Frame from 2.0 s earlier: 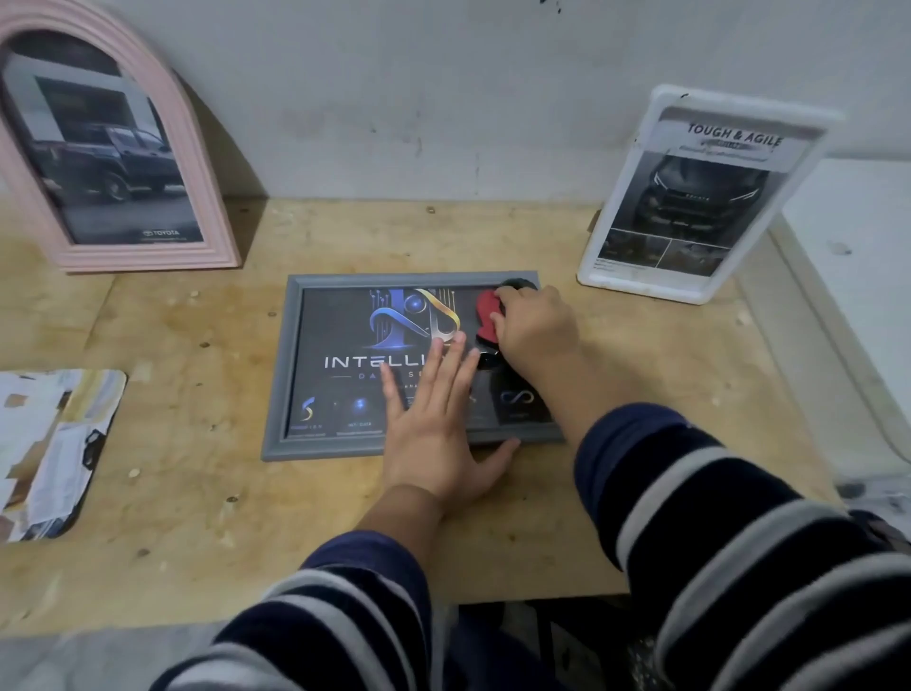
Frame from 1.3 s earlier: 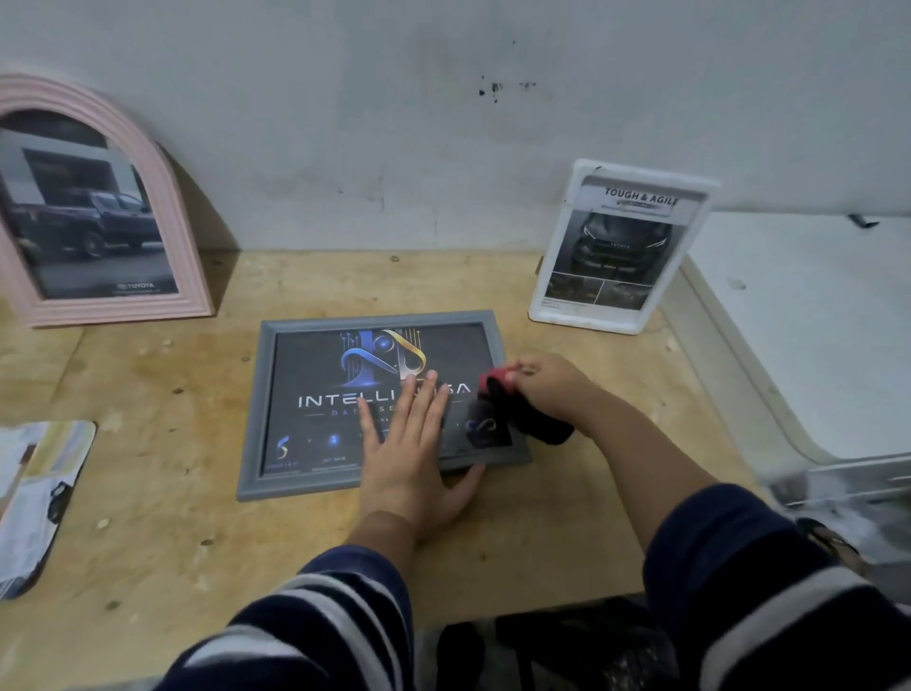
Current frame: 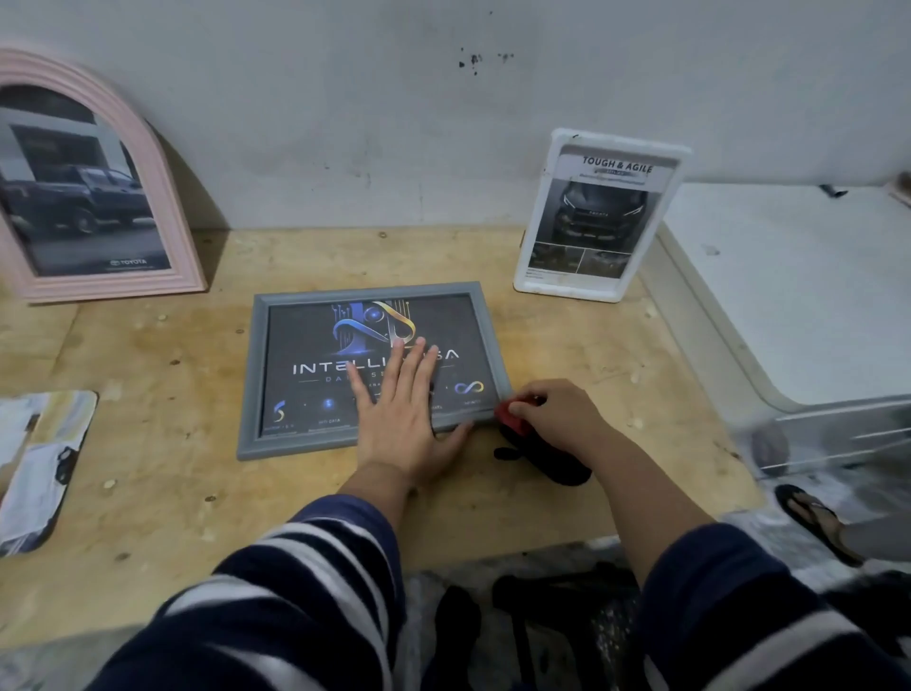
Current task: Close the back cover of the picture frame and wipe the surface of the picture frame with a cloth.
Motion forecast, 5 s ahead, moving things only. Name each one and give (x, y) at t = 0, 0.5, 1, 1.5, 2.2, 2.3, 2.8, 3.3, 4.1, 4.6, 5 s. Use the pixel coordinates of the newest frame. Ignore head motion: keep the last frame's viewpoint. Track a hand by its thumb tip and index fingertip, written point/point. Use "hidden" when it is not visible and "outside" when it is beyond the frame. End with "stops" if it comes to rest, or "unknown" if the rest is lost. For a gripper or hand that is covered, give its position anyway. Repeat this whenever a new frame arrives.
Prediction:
black and red cloth: (535, 439) (503, 420) (411, 431) (294, 456) (437, 338) (453, 314) (456, 297) (382, 309) (286, 315) (451, 317) (476, 356)
left hand: (474, 413)/(428, 340) (288, 407)/(226, 386) (198, 388)/(240, 395) (198, 392)/(242, 390) (244, 370)/(219, 339) (251, 355)/(220, 320) (257, 344)/(247, 318) (263, 341)/(245, 319) (256, 334)/(253, 318) (256, 327)/(242, 315) (245, 314)/(241, 324)
right hand: (511, 403)/(507, 405) (500, 420)/(485, 406) (399, 437)/(387, 431) (276, 444)/(269, 446) (417, 319)/(426, 296) (441, 292)/(450, 275) (457, 286)/(449, 287) (375, 289)/(364, 287) (271, 298)/(260, 295) (445, 267)/(442, 285) (468, 308)/(471, 329)

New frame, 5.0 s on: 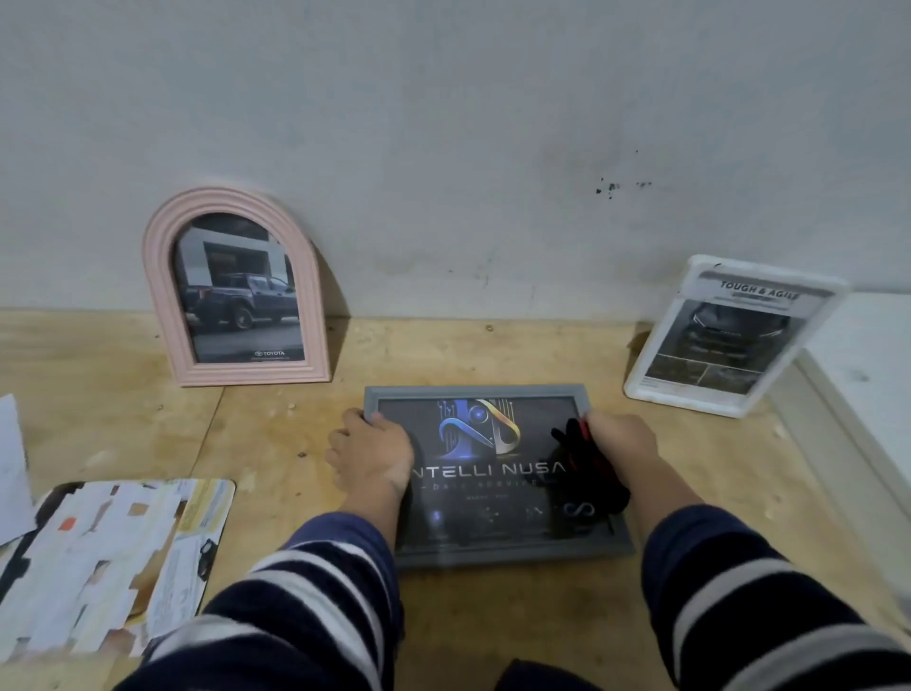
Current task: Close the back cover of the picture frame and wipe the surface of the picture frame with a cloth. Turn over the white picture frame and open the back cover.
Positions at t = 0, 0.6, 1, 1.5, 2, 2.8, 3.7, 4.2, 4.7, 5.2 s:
gray rectangular picture frame: (491, 470) (254, 475) outside outside outside (471, 298) (485, 295) stops
black and red cloth: (587, 467) (390, 398) (178, 404) (77, 421) (85, 418) (98, 412) stops
white picture frame: (730, 336) (730, 336) (730, 336) (730, 336) (730, 336) (730, 336) (730, 336) (730, 336) (769, 335) (718, 335)
Tough & Agile car picture: (730, 336) (730, 336) (730, 336) (730, 336) (730, 336) (730, 336) (730, 336) (730, 336) (726, 338) (677, 336)
left hand: (370, 414)/(362, 418) outside/(51, 499) outside outside outside (320, 247)/(340, 263) (402, 271)/(360, 260) (594, 329)/(586, 314) (688, 360)/(669, 323) (586, 279)/(638, 325)
right hand: (587, 422)/(588, 444) (374, 353)/(380, 375) (186, 359)/(177, 357) (88, 411)/(102, 374) (120, 313)/(132, 308) (589, 257)/(587, 254) (573, 328)/(589, 315) (719, 401)/(706, 383) (790, 379)/(775, 344) (755, 309)/(731, 285)

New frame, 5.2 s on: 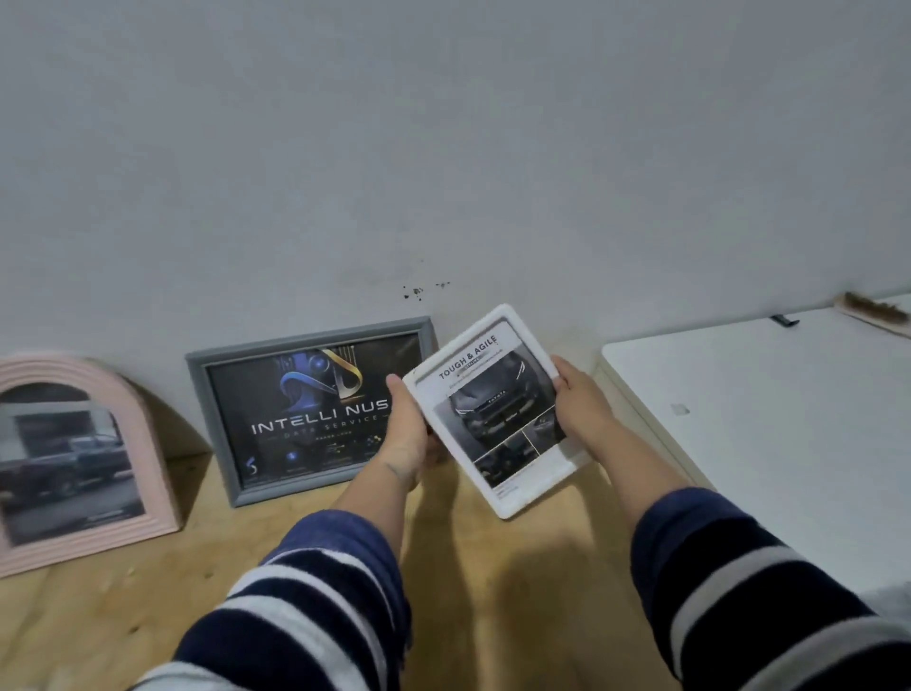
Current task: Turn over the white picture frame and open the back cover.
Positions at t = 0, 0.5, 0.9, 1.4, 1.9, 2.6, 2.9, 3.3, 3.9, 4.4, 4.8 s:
white picture frame: (498, 410) (346, 502) (294, 571) (310, 686) (312, 689) (314, 672) stops
Tough & Agile car picture: (498, 410) (345, 502) (274, 580) hidden hidden hidden hidden hidden hidden hidden hidden
left hand: (397, 377)/(453, 409) (191, 438)/(270, 466) (131, 550)/(201, 545) (134, 661)/(209, 656) outside/(204, 677) outside/(191, 681) outside/(193, 675) outside/(191, 676) outside/(194, 675) outside/(187, 676) outside/(187, 676)
right hand: (559, 372)/(540, 354) (382, 430)/(355, 409) (327, 544)/(278, 505) outside outside (265, 624)/(226, 598) (254, 616)/(223, 614) (253, 609)/(219, 620) (239, 598)/(213, 625) (248, 608)/(224, 595) (286, 600)/(280, 563)

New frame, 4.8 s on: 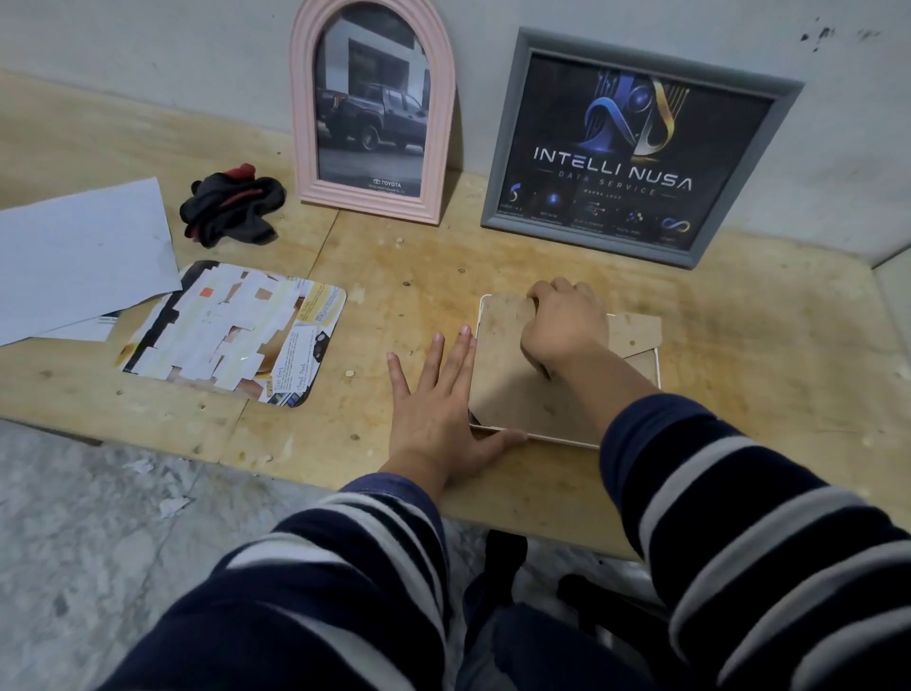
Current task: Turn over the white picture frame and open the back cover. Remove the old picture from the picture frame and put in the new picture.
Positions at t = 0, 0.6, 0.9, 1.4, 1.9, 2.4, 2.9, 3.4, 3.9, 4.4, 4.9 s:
brown back cover with stand: (562, 370) (565, 367) (564, 366) (567, 363) (559, 365) (580, 337) (766, 385) (784, 395) (796, 400) stops
left hand: (526, 427)/(468, 330) (529, 426)/(469, 329) (530, 425)/(469, 329) (529, 423)/(468, 329) (529, 421)/(467, 328) (523, 367)/(493, 342) (706, 358)/(686, 347) (750, 383)/(700, 369) (648, 343)/(608, 320) (531, 377)/(490, 336) (554, 391)/(488, 335)
right hand: (542, 315)/(533, 287) (554, 319)/(531, 279) (596, 331)/(590, 302) (582, 302)/(590, 295) (654, 349)/(655, 343) (684, 347)/(701, 307) (874, 431)/(897, 410) (834, 432)/(857, 407) (728, 398)/(748, 358) (616, 384)/(642, 353) (615, 387)/(636, 354)

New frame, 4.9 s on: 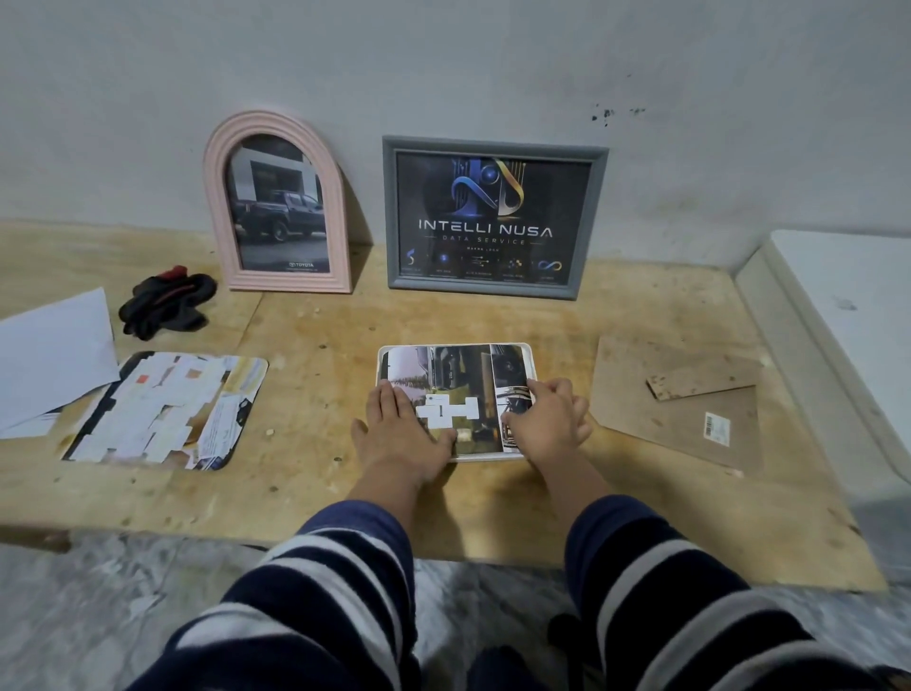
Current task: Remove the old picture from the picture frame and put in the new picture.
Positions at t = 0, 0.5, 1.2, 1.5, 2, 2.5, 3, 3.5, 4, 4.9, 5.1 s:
Tough & Agile car picture: (455, 402) (454, 395) (460, 364) (433, 349) (277, 364) (120, 373) (65, 376) (53, 379) (51, 370) stops
picture with white paper patches: (167, 409) (167, 409) (167, 409) (167, 409) (167, 409) (167, 409) (167, 409) (167, 409) (173, 413) (340, 349) (397, 362)
left hand: (451, 421)/(392, 381) (453, 426)/(391, 380) (429, 388)/(384, 372) (361, 370)/(347, 365) (172, 388)/(157, 381) outside outside (75, 376)/(86, 370) (123, 391)/(100, 365) (263, 348)/(272, 340) (318, 376)/(329, 358)
right hand: (509, 410)/(526, 379) (497, 400)/(511, 356) (512, 365)/(515, 375) (504, 345)/(494, 353) (332, 346)/(311, 353) (146, 357)/(126, 358) (72, 368)/(70, 358) (185, 360)/(195, 338) (220, 367)/(205, 358) (412, 334)/(446, 306) (478, 367)/(495, 332)

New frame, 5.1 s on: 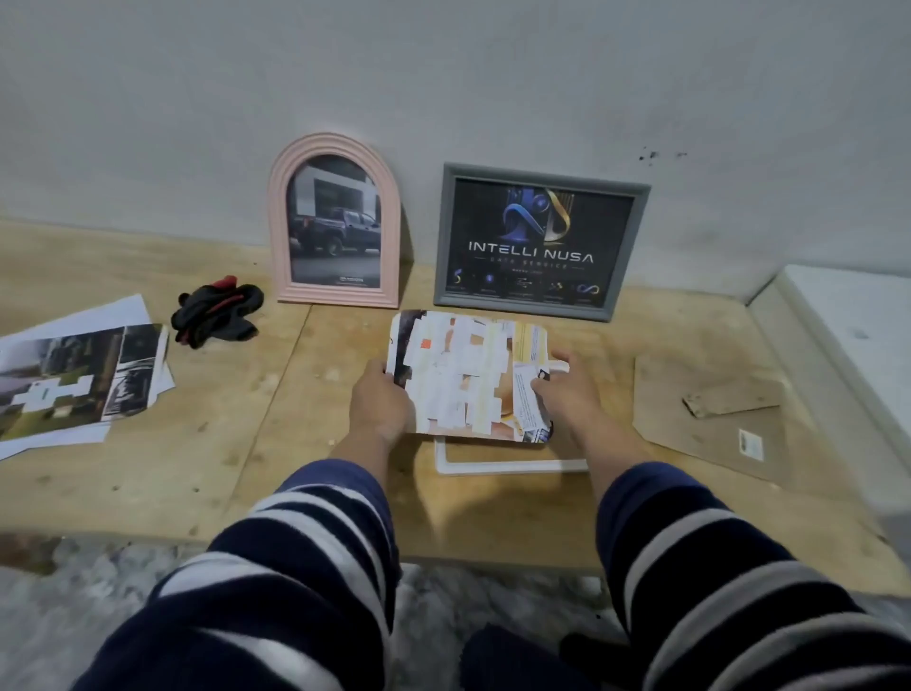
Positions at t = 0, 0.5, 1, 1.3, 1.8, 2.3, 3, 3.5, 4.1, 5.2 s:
brown back cover with stand: (709, 415) (709, 415) (709, 415) (709, 415) (704, 412) (708, 415) (602, 373) (515, 394) (507, 406) (507, 414)
picture with white paper patches: (468, 376) (525, 413) (522, 413) (531, 415) (538, 420) (538, 420) (538, 420) hidden hidden hidden
left hand: (387, 388)/(396, 371) (461, 406)/(448, 387) (466, 413)/(442, 397) (488, 395)/(470, 371) (663, 421)/(653, 412) (671, 433)/(648, 421) (546, 359)/(534, 347) (455, 409)/(434, 382) (464, 432)/(427, 397) (484, 425)/(440, 380)
right hand: (538, 382)/(551, 350) (585, 411)/(582, 380) (559, 416)/(575, 381) (620, 407)/(625, 389) (769, 455)/(783, 445) (794, 449)/(791, 444) (693, 415)/(676, 393) (607, 427)/(592, 402) (592, 438)/(578, 409) (600, 426)/(590, 399)

